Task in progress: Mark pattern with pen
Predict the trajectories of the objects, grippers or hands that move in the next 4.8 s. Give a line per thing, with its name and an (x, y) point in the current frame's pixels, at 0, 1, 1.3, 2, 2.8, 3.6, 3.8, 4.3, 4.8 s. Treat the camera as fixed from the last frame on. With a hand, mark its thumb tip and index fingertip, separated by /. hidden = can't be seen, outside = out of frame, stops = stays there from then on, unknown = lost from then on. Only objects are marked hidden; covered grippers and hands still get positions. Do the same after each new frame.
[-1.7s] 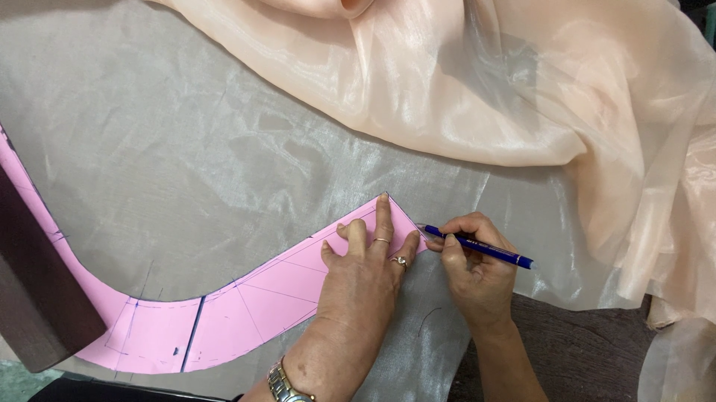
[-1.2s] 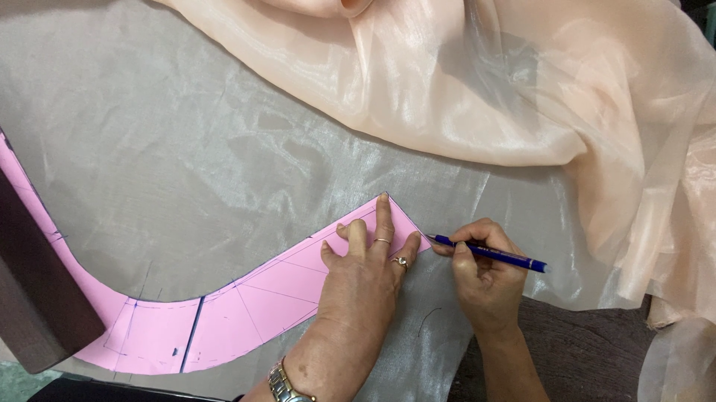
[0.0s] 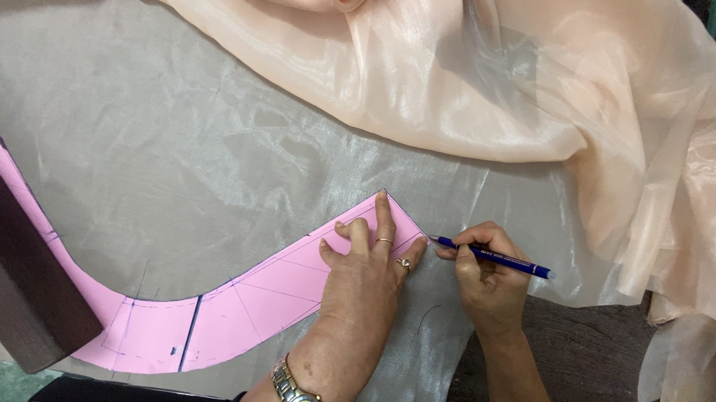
blue pen: (490, 256) (494, 259) (494, 260) (531, 281) (361, 374) outside outside outside outside
left hand: (379, 277)/(425, 239) (376, 279)/(427, 240) (379, 277)/(428, 241) (379, 273)/(414, 234) (194, 301)/(195, 307) (140, 345)/(160, 354) (140, 343)/(166, 349) (133, 344)/(171, 360) (147, 341)/(176, 356)
right hand: (463, 242)/(457, 246) (468, 250)/(459, 252) (467, 247)/(459, 250) (503, 265)/(497, 265) (333, 354)/(335, 348) outside outside outside outside

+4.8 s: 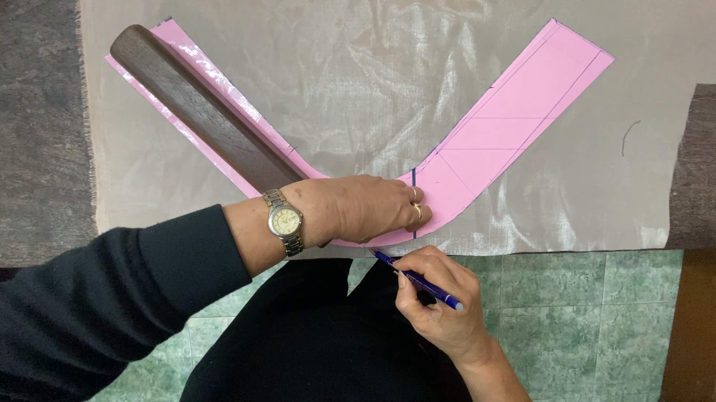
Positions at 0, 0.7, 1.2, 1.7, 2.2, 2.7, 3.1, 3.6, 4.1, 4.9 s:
blue pen: (416, 279) (417, 277) (421, 276) (428, 275) (437, 274) (448, 270) (456, 269) (462, 264) (471, 261) (505, 257)
left hand: (386, 219)/(411, 228) (384, 221)/(416, 226) (385, 224)/(415, 226) (388, 223)/(409, 230) (385, 222)/(408, 229) (387, 225)/(408, 230) (390, 226)/(410, 230) (393, 222)/(423, 223) (397, 220)/(414, 226) (404, 212)/(427, 212)
right hand: (403, 273)/(397, 269) (402, 272)/(397, 267) (410, 270)/(404, 268) (413, 268)/(409, 267) (422, 266)/(418, 265) (431, 262)/(429, 262) (440, 260)/(436, 262) (447, 256)/(444, 256) (456, 250)/(451, 254) (485, 244)/(482, 248)

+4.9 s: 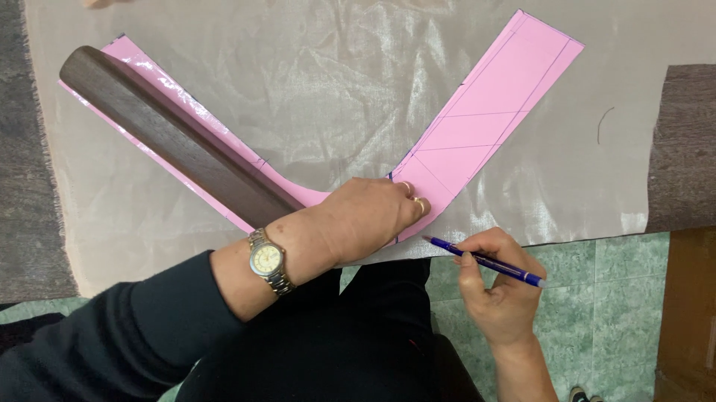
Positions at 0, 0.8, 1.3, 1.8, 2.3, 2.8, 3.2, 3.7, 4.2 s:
blue pen: (483, 260) (463, 259) (474, 252) (485, 245) (501, 236) (493, 241) (500, 234) (516, 230) (502, 231)
left hand: (383, 217)/(407, 216) (396, 225)/(409, 223) (392, 218)/(411, 219) (395, 218)/(419, 215) (400, 230)/(417, 220) (409, 227)/(429, 212) (409, 227)/(430, 212) (429, 205)/(443, 196) (432, 211)/(445, 197)
right hand: (463, 248)/(461, 252) (444, 251)/(442, 252) (455, 244)/(451, 245) (468, 238)/(464, 239) (482, 229)/(481, 228) (474, 231)/(471, 231) (482, 226)/(478, 226) (499, 221)/(495, 221) (484, 223)/(483, 224)

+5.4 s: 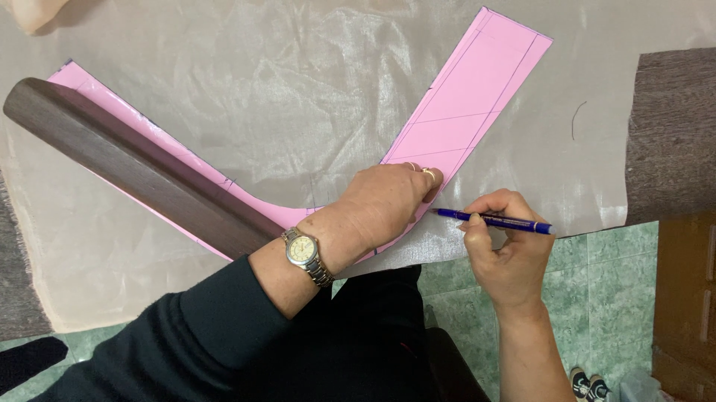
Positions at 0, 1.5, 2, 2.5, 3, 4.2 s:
blue pen: (492, 220) (512, 216) (502, 209) (505, 200) (522, 185) (519, 182)
left hand: (407, 215)/(421, 199) (428, 198)/(443, 179) (428, 198)/(443, 179) (429, 197)/(445, 178) (427, 198)/(445, 178) (438, 187)/(456, 163)
right hand: (473, 212)/(470, 212) (502, 206)/(493, 208) (491, 203)/(484, 208) (497, 193)/(489, 198) (510, 178)/(504, 181) (506, 178)/(500, 181)

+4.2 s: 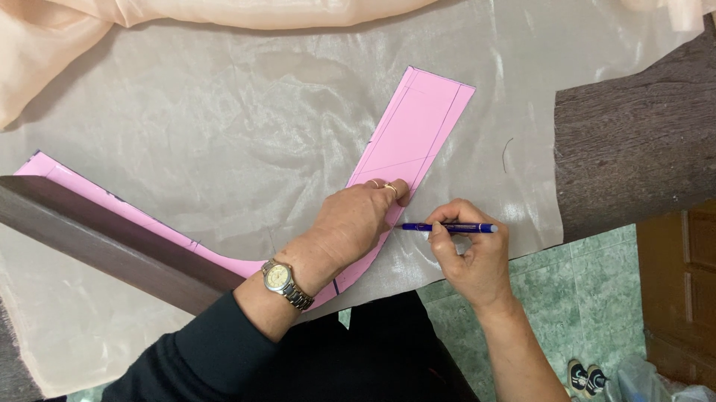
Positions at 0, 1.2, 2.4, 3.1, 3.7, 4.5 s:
blue pen: (446, 227) (459, 210) (465, 198) (476, 192) (469, 190) (485, 167)
left hand: (384, 230)/(399, 206) (387, 228)/(399, 208) (390, 219)/(404, 195) (403, 193)/(416, 180) stops
right hand: (435, 223)/(431, 226) (450, 206)/(443, 209) (458, 194)/(451, 196) (465, 188)/(460, 190) (460, 187)/(454, 190) (475, 164)/(469, 167)

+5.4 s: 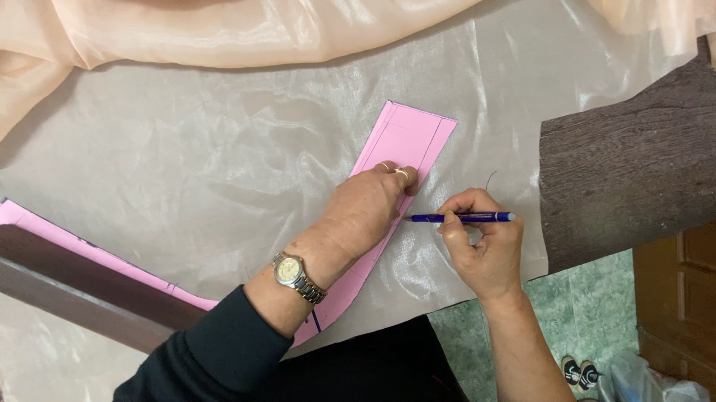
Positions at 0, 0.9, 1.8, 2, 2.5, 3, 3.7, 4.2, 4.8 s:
blue pen: (459, 218) (475, 193) (475, 195) (474, 195) (478, 183) (492, 170) (485, 176) (485, 174) (500, 160)
left hand: (392, 217)/(406, 198) (390, 216)/(407, 190) (401, 200)/(415, 177) (399, 199)/(416, 174) (400, 199)/(417, 173) (404, 196)/(419, 174) (413, 181)/(430, 156) (413, 181)/(431, 151) (414, 179)/(434, 149)
right hand: (448, 213)/(443, 216) (464, 187)/(458, 190) (465, 189)/(459, 193) (463, 191)/(457, 193) (467, 179)/(461, 182) (480, 167)/(474, 168) (473, 172)/(467, 176) (471, 170)/(466, 174) (487, 155)/(481, 159)

